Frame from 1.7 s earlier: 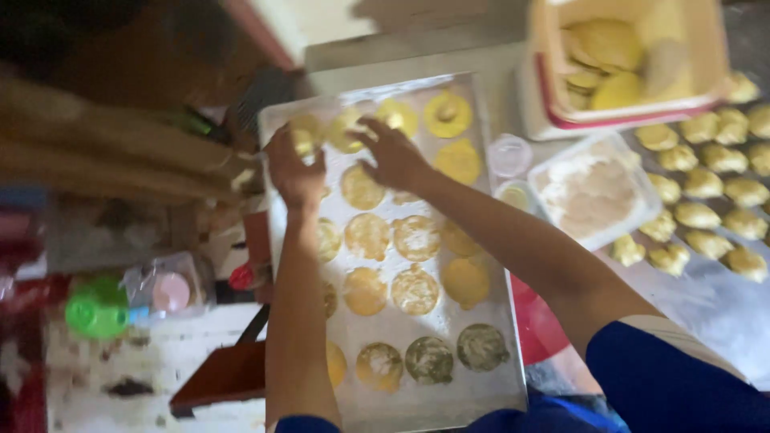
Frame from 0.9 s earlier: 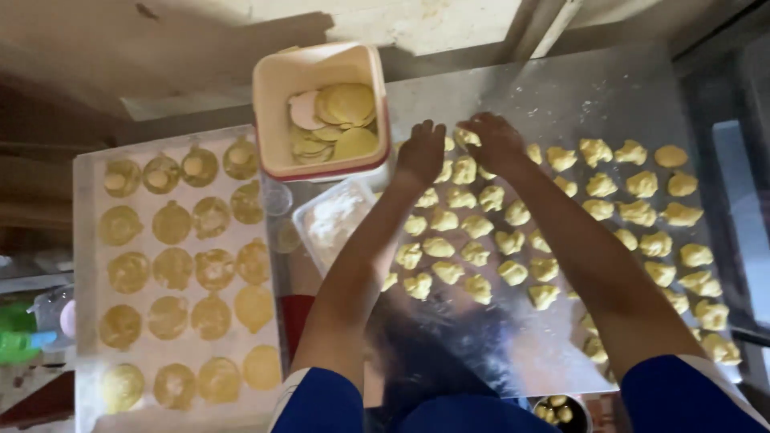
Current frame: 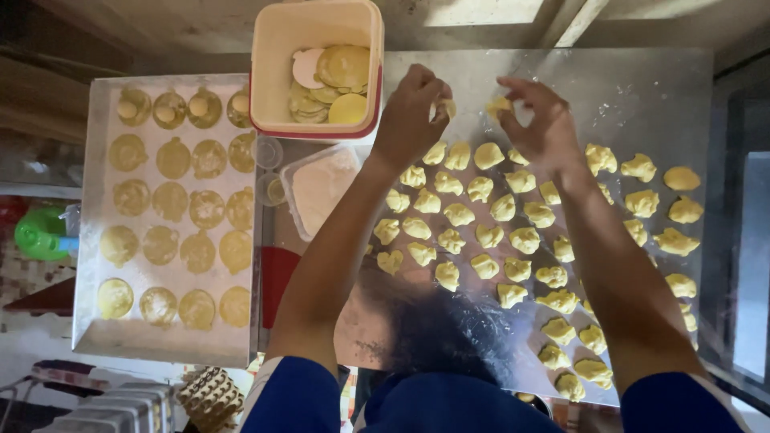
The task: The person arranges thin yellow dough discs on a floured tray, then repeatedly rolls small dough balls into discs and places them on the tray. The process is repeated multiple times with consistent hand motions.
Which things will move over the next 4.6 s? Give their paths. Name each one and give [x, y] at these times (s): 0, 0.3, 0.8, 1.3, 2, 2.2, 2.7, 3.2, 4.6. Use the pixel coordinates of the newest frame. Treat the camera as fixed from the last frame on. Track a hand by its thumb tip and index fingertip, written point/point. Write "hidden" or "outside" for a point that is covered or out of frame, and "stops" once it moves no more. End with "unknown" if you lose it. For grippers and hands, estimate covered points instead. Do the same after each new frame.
small yellow dough ball: [446, 108] [415, 192] [358, 336] hidden hidden hidden hidden hidden hidden
small yellow dough ball: [498, 107] [501, 218] [432, 350] hidden hidden hidden hidden hidden hidden
left hand: [439, 110]/[444, 100] [407, 196]/[401, 178] [364, 353]/[353, 325] [390, 351]/[387, 320] [384, 319]/[386, 307] [389, 337]/[392, 323] [375, 326]/[379, 312] [385, 329]/[386, 318] [355, 324]/[358, 312]
right hand: [500, 115]/[500, 85] [497, 229]/[497, 211] [427, 362]/[445, 336] [413, 338]/[413, 321] [435, 325]/[425, 310] [420, 335]/[422, 312] [435, 340]/[430, 322] [428, 317]/[425, 303] [493, 332]/[479, 311]

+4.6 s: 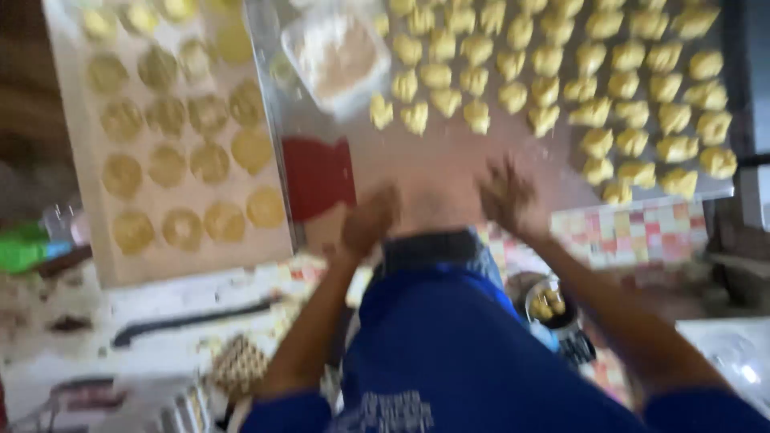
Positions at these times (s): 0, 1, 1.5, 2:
left hand: [389, 209]/[388, 196] [425, 214]/[424, 200] [405, 193]/[399, 182] [433, 206]/[432, 195]
right hand: [527, 177]/[509, 160] [461, 211]/[451, 187] [496, 176]/[478, 163] [460, 192]/[455, 171]

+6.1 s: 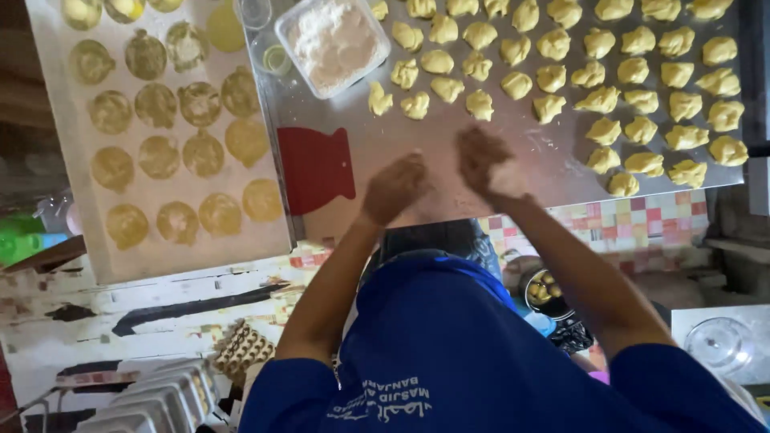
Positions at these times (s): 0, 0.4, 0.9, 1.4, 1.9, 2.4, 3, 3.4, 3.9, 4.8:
small yellow dough ball: hidden hidden hidden [392, 203] [395, 201] [388, 187] [320, 54] [328, 61] [162, 44] [180, 44]
small yellow dough ball: hidden hidden hidden [487, 190] [489, 191] [503, 177] [427, 79] [351, 45] [235, 19] [221, 28]
left hand: [423, 181]/[419, 175] [413, 188]/[409, 184] [423, 191]/[419, 183] [370, 188]/[360, 196] [393, 217]/[393, 193] [381, 187]/[382, 182] [321, 64]/[315, 41] [323, 76]/[324, 59] [175, 50]/[159, 27] [127, 68]/[167, 40]
right hand: [469, 158]/[464, 141] [476, 178]/[471, 157] [454, 184]/[450, 166] [592, 180]/[588, 186] [495, 216]/[499, 200] [510, 179]/[506, 165] [438, 82]/[433, 60] [350, 49]/[346, 41] [243, 36]/[230, 18] [259, 74]/[248, 39]

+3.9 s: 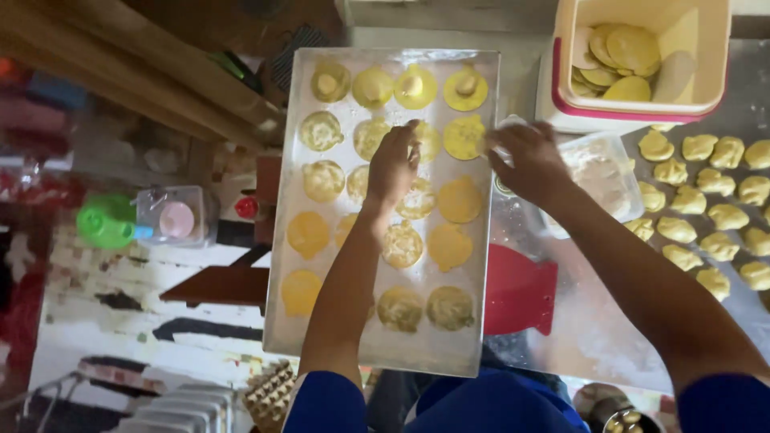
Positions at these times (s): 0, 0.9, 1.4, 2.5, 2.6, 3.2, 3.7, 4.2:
small yellow dough ball: [491, 142] [465, 141] stops
small yellow dough ball: [668, 125] [668, 125] [668, 125] [618, 129] [617, 126] [710, 129] outside [618, 375]
small yellow dough ball: hidden hidden hidden outside outside outside outside [743, 381]
left hand: [417, 150]/[418, 131] [407, 175]/[447, 157] [447, 244]/[498, 184] [618, 129]/[614, 122] [612, 125]/[613, 116] [695, 86]/[700, 87] outside [643, 372]/[633, 350]
right hand: [489, 156]/[487, 141] [509, 201]/[510, 168] [551, 341]/[535, 279] outside outside outside outside [755, 376]/[756, 361]

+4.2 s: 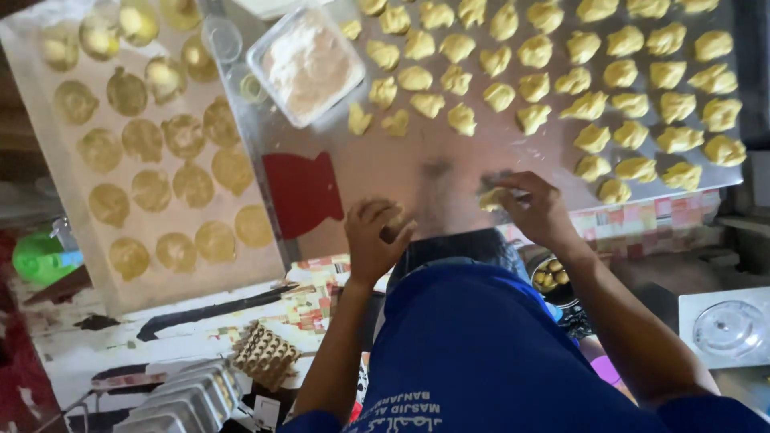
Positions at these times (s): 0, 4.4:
left hand: [412, 221]/[400, 205] [410, 194]/[406, 195]
right hand: [503, 191]/[498, 177] [481, 179]/[469, 165]

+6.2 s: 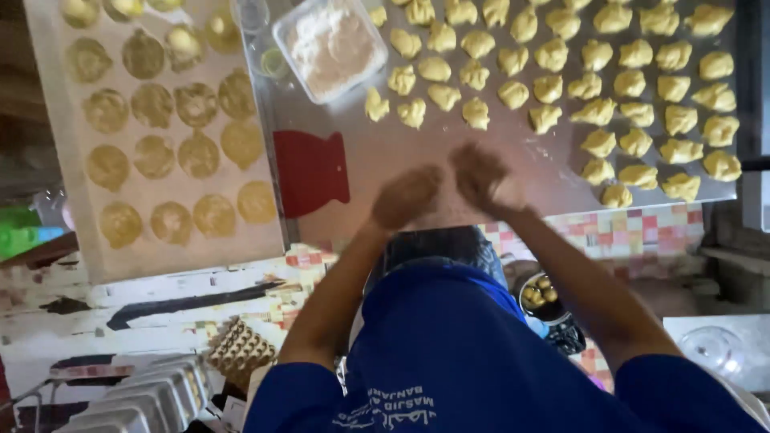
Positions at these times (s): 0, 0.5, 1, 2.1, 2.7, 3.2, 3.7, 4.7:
small yellow dough ball: hidden hidden hidden hidden hidden [398, 212] [396, 209] [331, 79]
small yellow dough ball: hidden hidden hidden hidden hidden [481, 208] [481, 208] [411, 93]
left hand: [434, 197]/[433, 187] [424, 205]/[424, 195] [412, 181]/[411, 168] [418, 207]/[415, 195] [417, 204]/[414, 188] [389, 190]/[382, 174] [394, 224]/[402, 202] [340, 85]/[338, 72]
right hand: [463, 184]/[458, 165] [483, 201]/[469, 180] [479, 178]/[472, 155] [480, 218]/[486, 185] [475, 193]/[473, 171] [493, 179]/[492, 167] [504, 224]/[506, 210] [417, 99]/[417, 79]

